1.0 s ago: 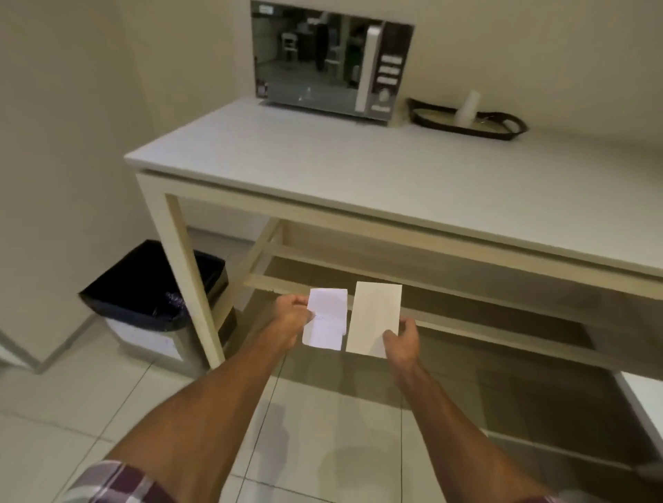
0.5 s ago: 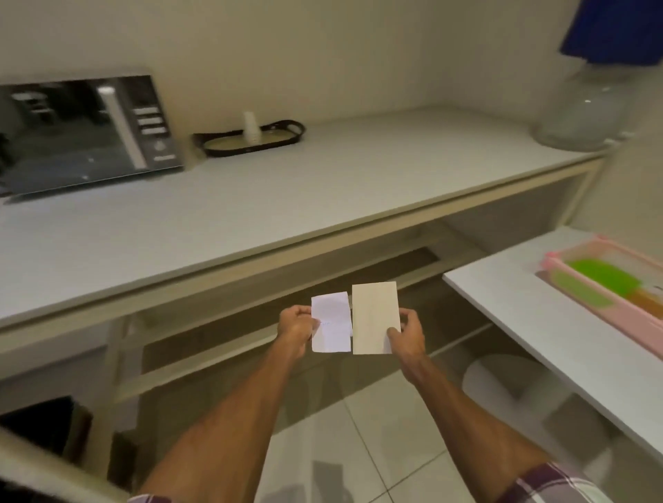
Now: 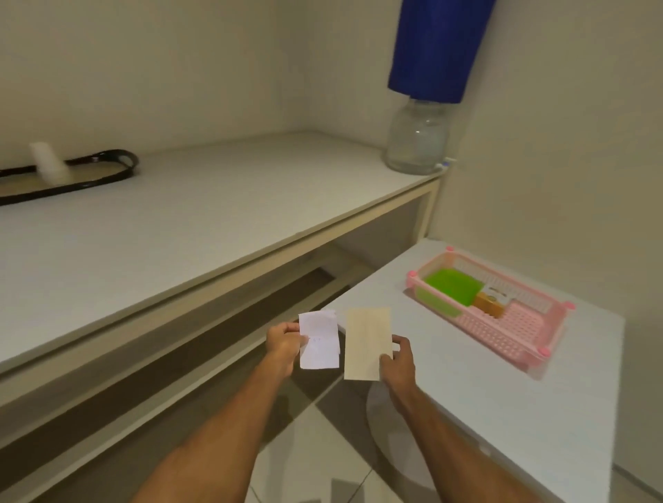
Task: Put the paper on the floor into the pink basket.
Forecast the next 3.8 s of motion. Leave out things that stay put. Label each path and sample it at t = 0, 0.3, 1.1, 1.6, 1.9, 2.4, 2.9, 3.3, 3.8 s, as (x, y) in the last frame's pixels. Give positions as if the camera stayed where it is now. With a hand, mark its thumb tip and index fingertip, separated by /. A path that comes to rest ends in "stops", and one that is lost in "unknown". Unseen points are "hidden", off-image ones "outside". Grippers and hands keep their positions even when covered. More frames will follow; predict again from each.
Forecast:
beige paper sheet: (368, 343) (427, 319) (513, 305) (529, 304) (526, 306) (524, 309) (525, 296) stops
creased white paper slip: (319, 339) (382, 308) (466, 276) (489, 290) (486, 294) (489, 296) (498, 296) (482, 318) (481, 312)
white paper with blue writing: hidden hidden hidden hidden hidden hidden (486, 287) (460, 278) (477, 291)
left hand: (307, 341)/(304, 331) (369, 308)/(370, 298) (455, 276)/(461, 269) (479, 288)/(479, 284) (478, 292)/(478, 289) (481, 294)/(481, 291) (487, 288)/(485, 284) (456, 275)/(454, 271) (472, 289)/(470, 285)
right hand: (382, 350)/(390, 338) (441, 336)/(448, 324) (522, 324)/(535, 320) (539, 318)/(546, 316) (533, 319)/(539, 314) (529, 318)/(540, 322) (506, 304)/(512, 307) (494, 325)/(496, 325) (496, 301)/(491, 306)

